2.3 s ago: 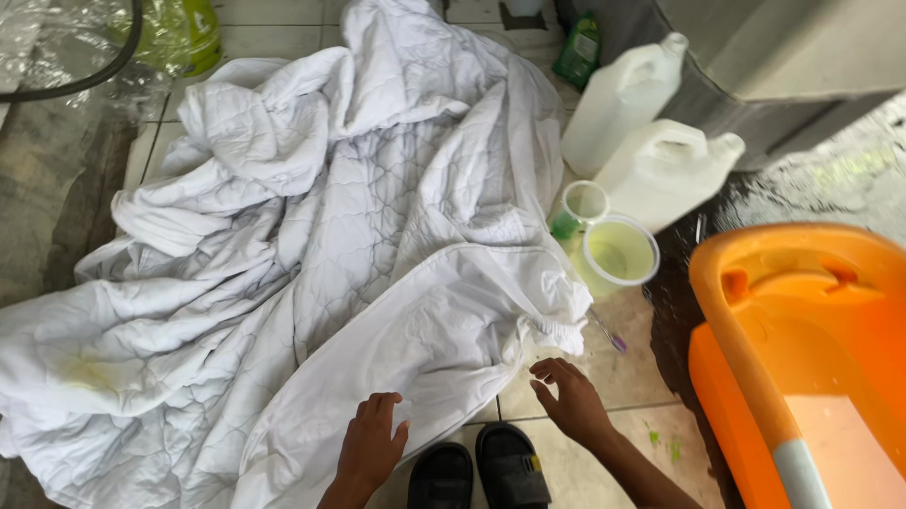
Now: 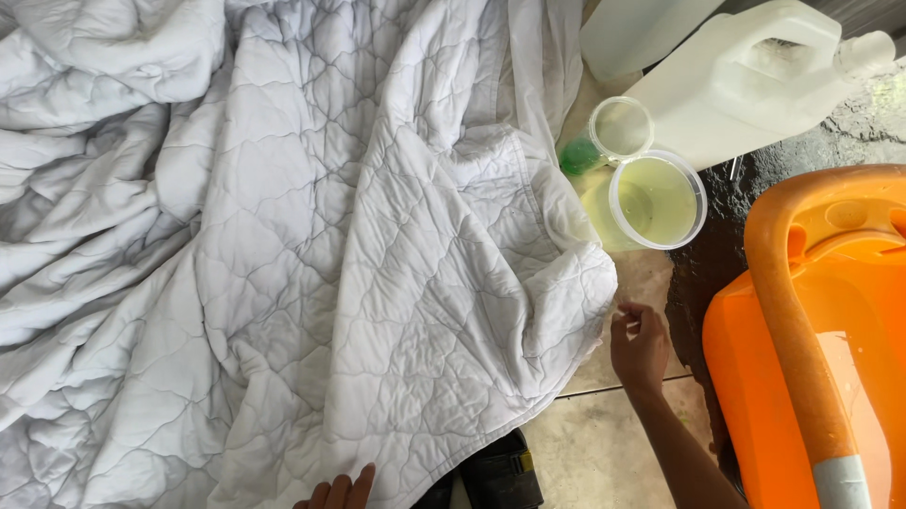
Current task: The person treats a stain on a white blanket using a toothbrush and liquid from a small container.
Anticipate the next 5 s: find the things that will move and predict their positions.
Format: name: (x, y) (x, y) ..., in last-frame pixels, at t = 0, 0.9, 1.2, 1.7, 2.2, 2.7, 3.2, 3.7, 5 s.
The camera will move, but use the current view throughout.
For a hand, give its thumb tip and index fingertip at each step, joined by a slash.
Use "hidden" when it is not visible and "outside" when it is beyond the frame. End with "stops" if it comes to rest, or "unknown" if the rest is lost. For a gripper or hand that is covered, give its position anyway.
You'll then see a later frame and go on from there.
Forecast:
clear toothbrush with purple head: (621, 315) (607, 419) (584, 390) (635, 240) (638, 187) (668, 235) (675, 271) (645, 204) (736, 387)
wide clear tub of yellowish liquid: (648, 202) (648, 202) (648, 202) (648, 202) (651, 213) (678, 253) (685, 296) (679, 287) (679, 287)
small clear cup of green liquid: (609, 137) (609, 137) (609, 137) (609, 137) (609, 137) (609, 137) (609, 137) (609, 137) (647, 324)
left hand: (378, 493)/(369, 465) (570, 434)/(562, 400) (584, 398)/(594, 400) (610, 245)/(591, 262) (625, 213)/(610, 203) (650, 258)/(640, 241) (659, 296)/(652, 278) (627, 234)/(625, 246) (687, 367)/(670, 322)
right hand: (620, 320)/(620, 310) (595, 415)/(595, 415) (586, 416)/(580, 407) (718, 258)/(708, 258) (697, 250)/(701, 245) (715, 299)/(717, 294) (717, 343)/(722, 341) (719, 311)/(725, 293) (757, 363)/(757, 363)

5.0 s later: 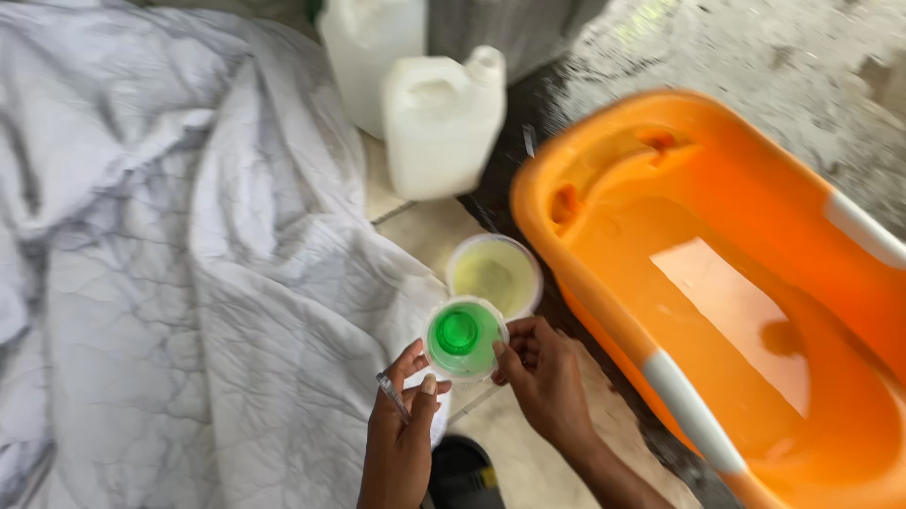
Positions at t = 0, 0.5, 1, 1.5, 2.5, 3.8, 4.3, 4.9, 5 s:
white quilted blanket: (184, 254) (184, 254) (184, 254) (184, 254) (103, 482) outside outside outside outside
clear toothbrush with purple head: (398, 404) (541, 420) (536, 431) outside (321, 486) (305, 456) (309, 441) outside outside
small clear cup of green liquid: (463, 338) (562, 391) (563, 376) (563, 376) (563, 376) (563, 376) (563, 376) hidden hidden
left hand: (428, 385)/(422, 347) (561, 430)/(561, 397) (542, 442)/(529, 400) outside/(413, 476) outside outside outside outside outside
right hand: (497, 347)/(503, 344) (616, 418)/(614, 417) (644, 435)/(651, 415) outside outside/(333, 499) (296, 489)/(318, 479) (304, 476)/(315, 471) outside outside

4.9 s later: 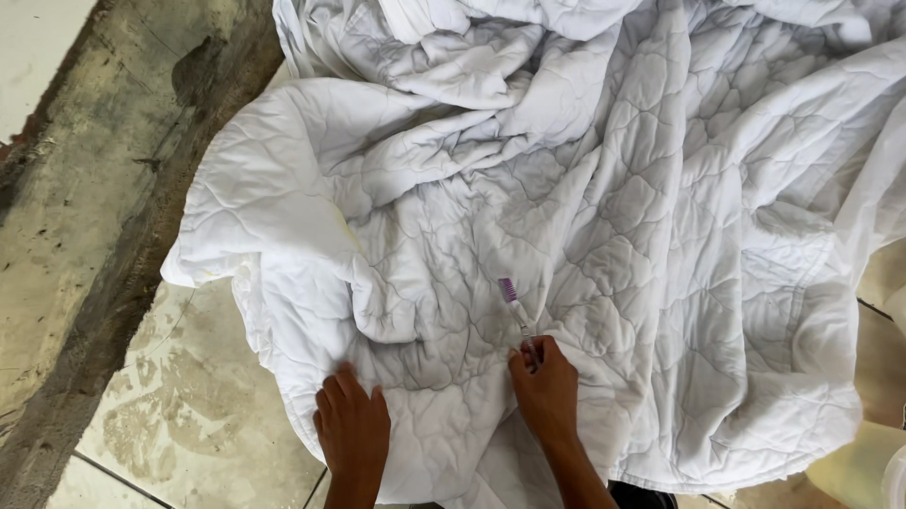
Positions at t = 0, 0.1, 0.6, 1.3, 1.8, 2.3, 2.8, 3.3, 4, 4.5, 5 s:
white quilted blanket: (538, 226) (540, 232) (571, 235) (545, 244) (518, 250) (533, 239) (557, 241) (598, 239) (612, 243) (612, 247) (593, 241)
clear toothbrush with purple head: (525, 328) (545, 332) (715, 365) (514, 352) (462, 326) (594, 243) (474, 303) (608, 230) (562, 300) (554, 313) (740, 267)
left hand: (381, 391)/(352, 368) (375, 402)/(364, 378) (464, 431)/(445, 412) (165, 258)/(146, 280) (247, 349)/(249, 366) (232, 364)/(250, 334) (356, 359)/(333, 324) (397, 310)/(403, 317) (540, 353)/(497, 274) (392, 297)/(399, 317) (319, 350)/(343, 356)
right hand: (513, 354)/(523, 356) (530, 358)/(536, 362) (672, 390)/(679, 386) (496, 384)/(508, 357) (448, 359)/(463, 335) (577, 271)/(586, 259) (496, 317)/(494, 296) (595, 255)/(595, 248) (532, 318)/(545, 309) (554, 326)/(561, 322) (715, 288)/(733, 282)

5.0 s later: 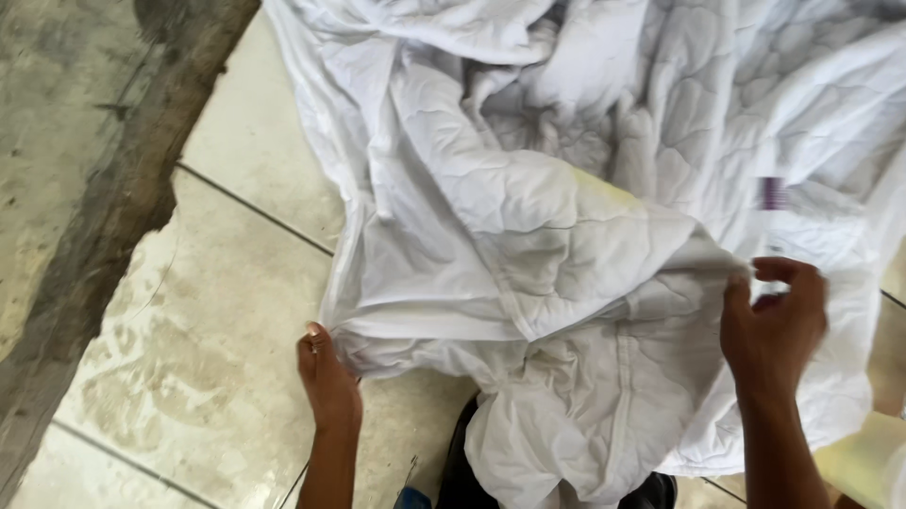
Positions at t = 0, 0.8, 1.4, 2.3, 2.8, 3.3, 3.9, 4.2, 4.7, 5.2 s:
white quilted blanket: (609, 219) (583, 229) (583, 230) (585, 235) (584, 243) (584, 247) (577, 250) stops
clear toothbrush with purple head: (769, 254) (465, 222) (463, 344) (450, 230) (460, 257) (473, 288) (468, 325) (453, 266) (455, 261) (458, 253)
left hand: (306, 327)/(332, 333) (421, 376)/(354, 326) (390, 276)/(380, 235) (438, 371)/(450, 354) (437, 311)/(420, 265) (447, 333)/(408, 262) (433, 329)/(394, 263) (448, 319)/(412, 267) (461, 332)/(407, 266) (460, 332)/(403, 266)
right hand: (738, 276)/(759, 271) (482, 244)/(477, 237) (494, 365)/(477, 334) (461, 265)/(456, 222) (474, 311)/(458, 245) (488, 314)/(497, 294) (498, 323)/(491, 316) (470, 298)/(453, 252) (483, 314)/(460, 249) (486, 285)/(466, 249)

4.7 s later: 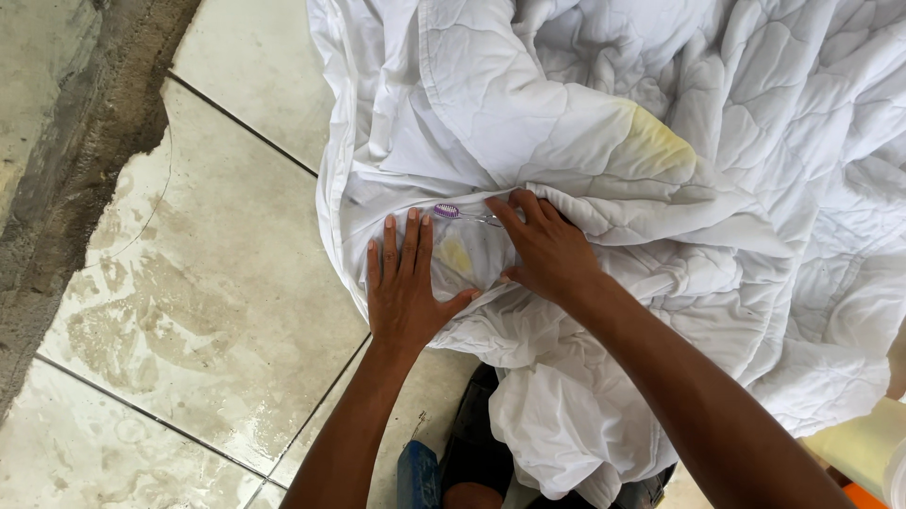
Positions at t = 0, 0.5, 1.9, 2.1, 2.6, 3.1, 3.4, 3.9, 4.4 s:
white quilted blanket: (623, 219) (624, 221) (618, 227) (617, 228) (619, 231) (619, 231) (619, 233) (632, 240) (619, 239)
clear toothbrush with purple head: (483, 219) (485, 210) (485, 209) (487, 233) (502, 237) (497, 256) (493, 261) (513, 288) (445, 369)
left hand: (481, 296)/(428, 220) (479, 295)/(424, 219) (475, 295)/(438, 229) (490, 295)/(484, 245) (502, 302)/(500, 249) (488, 332)/(477, 285) (484, 351)/(467, 305) (461, 357)/(443, 317) (349, 299)/(347, 297)
right hand: (508, 278)/(490, 206) (513, 247)/(495, 206) (509, 249)/(498, 204) (514, 248)/(499, 233) (520, 256)/(501, 241) (515, 271)/(499, 251) (520, 288)/(500, 263) (542, 312)/(530, 304) (476, 368)/(472, 371)

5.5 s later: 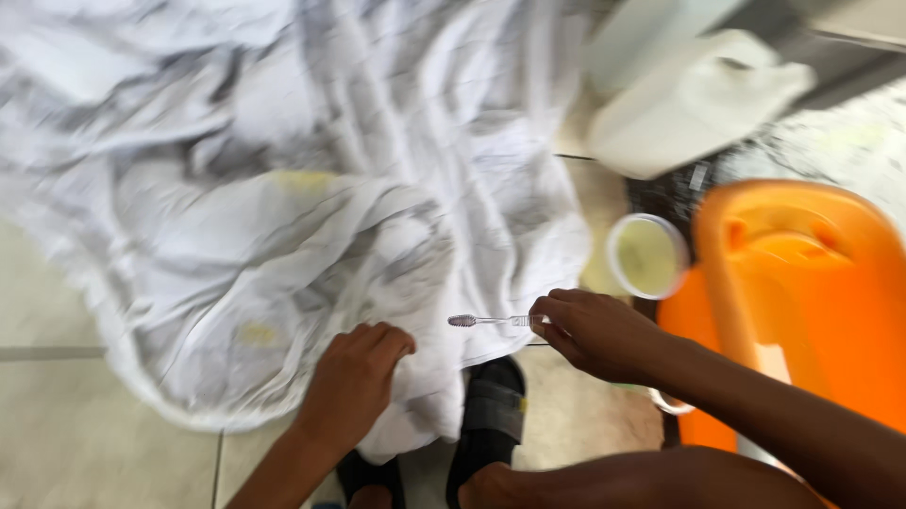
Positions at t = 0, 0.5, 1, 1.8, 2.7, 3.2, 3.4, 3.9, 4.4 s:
clear toothbrush with purple head: (510, 321) (727, 433) (713, 420) (673, 406) (722, 438) (724, 446) (715, 446) (703, 451) (686, 441)
left hand: (384, 363)/(408, 355) (599, 429)/(571, 420) (665, 400)/(646, 388) (661, 418)/(645, 422) (649, 400)/(643, 379) (622, 400)/(607, 412) (657, 430)/(644, 432) (677, 448)/(654, 450) (667, 458)/(644, 445)
right hand: (535, 330)/(537, 330) (769, 467)/(739, 438) (745, 466)/(724, 439) (685, 435)/(679, 432) (749, 466)/(732, 450) (770, 490)/(742, 472) (754, 490)/(731, 472) (741, 496)/(717, 478) (733, 492)/(698, 473)

